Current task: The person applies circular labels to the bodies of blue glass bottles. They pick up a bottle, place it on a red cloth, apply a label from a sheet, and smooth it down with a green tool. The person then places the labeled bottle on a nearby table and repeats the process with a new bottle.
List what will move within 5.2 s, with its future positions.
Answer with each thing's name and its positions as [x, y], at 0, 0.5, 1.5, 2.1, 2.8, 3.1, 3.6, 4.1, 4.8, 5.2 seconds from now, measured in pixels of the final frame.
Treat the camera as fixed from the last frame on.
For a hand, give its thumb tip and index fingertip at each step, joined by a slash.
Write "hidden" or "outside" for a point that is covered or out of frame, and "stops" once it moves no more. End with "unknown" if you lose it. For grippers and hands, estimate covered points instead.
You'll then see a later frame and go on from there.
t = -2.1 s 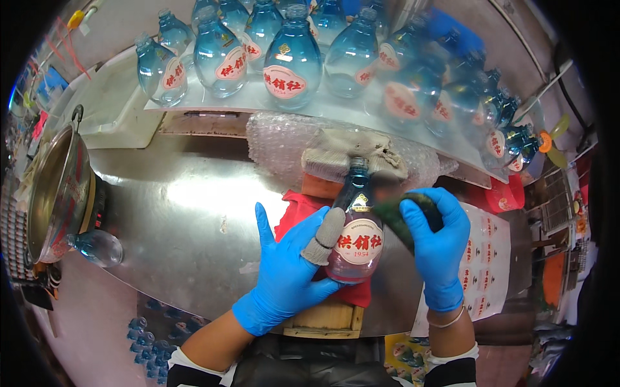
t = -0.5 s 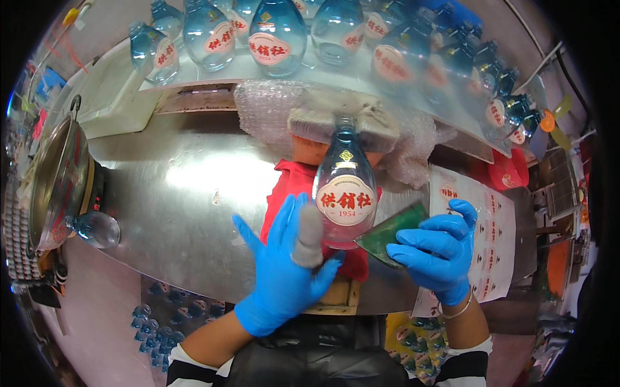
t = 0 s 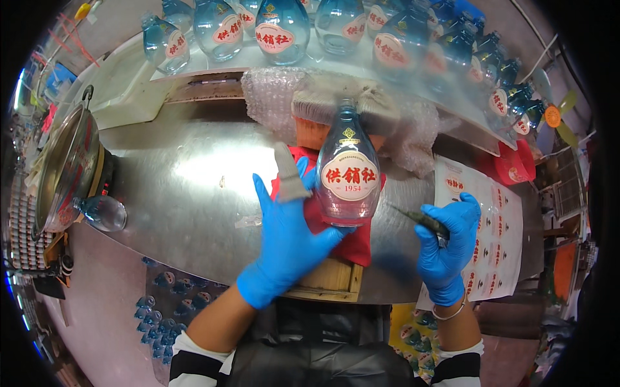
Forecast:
blue glass bottle: [348, 169] [350, 169] [346, 168] [344, 169] [346, 167] [339, 169] [341, 169] [325, 195] [107, 341] [109, 363]
green scraper: [424, 223] [364, 239] [374, 208] [393, 217] [359, 237] [368, 250] [357, 277] [255, 315] [90, 329] [91, 267]
left hand: [351, 228]/[321, 171] [341, 227]/[319, 177] [346, 224]/[325, 163] [341, 224]/[321, 167] [342, 227]/[305, 165] [329, 224]/[313, 175] [288, 110]/[297, 103] [322, 137]/[333, 118] [70, 298]/[75, 285] [91, 346]/[92, 339]
right hand: [411, 228]/[420, 215] [359, 267]/[350, 257] [371, 233]/[362, 219] [407, 195]/[409, 193] [347, 267]/[341, 262] [362, 271]/[367, 262] [364, 266]/[355, 261] [418, 225]/[401, 230] [91, 327]/[73, 316] [78, 257]/[68, 245]

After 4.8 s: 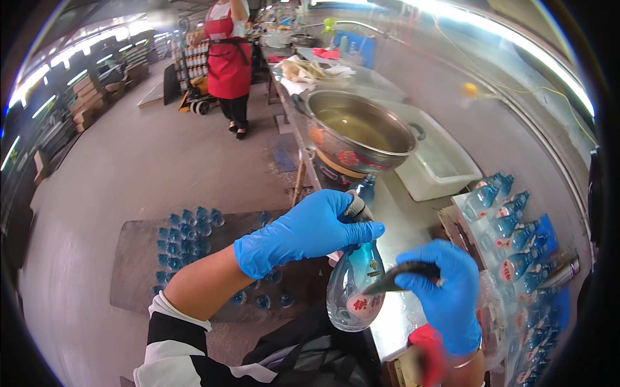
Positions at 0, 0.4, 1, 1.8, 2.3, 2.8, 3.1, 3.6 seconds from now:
blue glass bottle: [356, 281] [263, 256] [198, 262] [223, 281] [221, 283] [221, 283] hidden hidden
green scraper: [399, 278] [407, 253] [427, 292] hidden hidden hidden [435, 340] hidden
blue glass bottle: hidden hidden hidden [202, 256] [200, 256] [185, 243] [266, 110] [359, 122]
left hand: [375, 230]/[370, 227] [271, 228]/[272, 225] [197, 256]/[191, 252] [229, 279]/[225, 278] [204, 255]/[202, 257] [181, 244]/[181, 242] [218, 103]/[224, 104] [354, 117]/[348, 111]
right hand: [398, 278]/[406, 261] [415, 242]/[418, 228] [440, 277]/[436, 274] [427, 280]/[425, 278] [428, 286]/[427, 284] [422, 326]/[438, 300] [449, 337]/[442, 333] [463, 378]/[467, 371]

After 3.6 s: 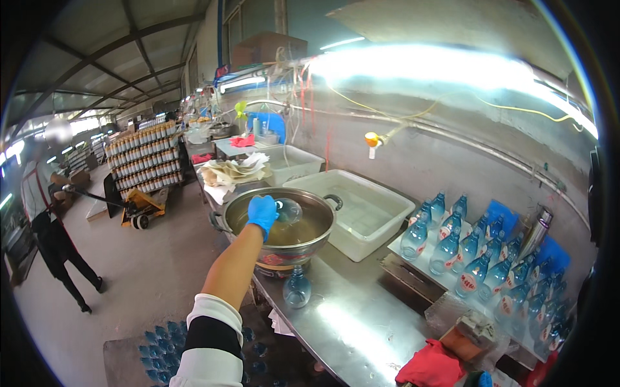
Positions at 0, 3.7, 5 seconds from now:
blue glass bottle: [285, 211] hidden [453, 359]

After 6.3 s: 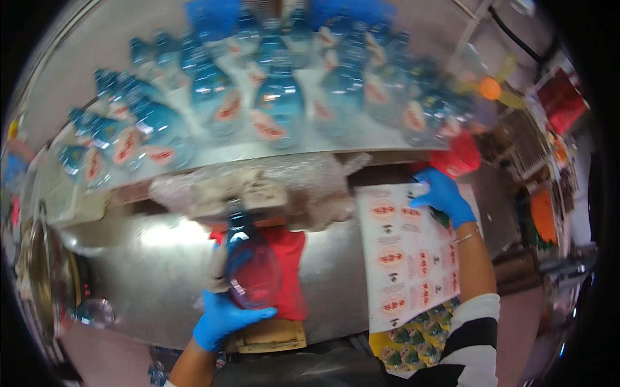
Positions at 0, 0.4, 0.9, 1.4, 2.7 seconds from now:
green scraper: [441, 217] [434, 211] [343, 313] [312, 273] [306, 321]
round red and white label: [417, 192] [418, 186] [279, 299] [255, 278] [256, 267]
left hand: [273, 312]/[228, 242] [283, 312]/[227, 235] [256, 321]/[226, 232] [260, 291]/[240, 233] [254, 222]/[266, 220]
right hand: [416, 201]/[421, 180] [426, 184]/[431, 181] [291, 279]/[291, 262] [270, 227]/[288, 218] [273, 286]/[291, 273]

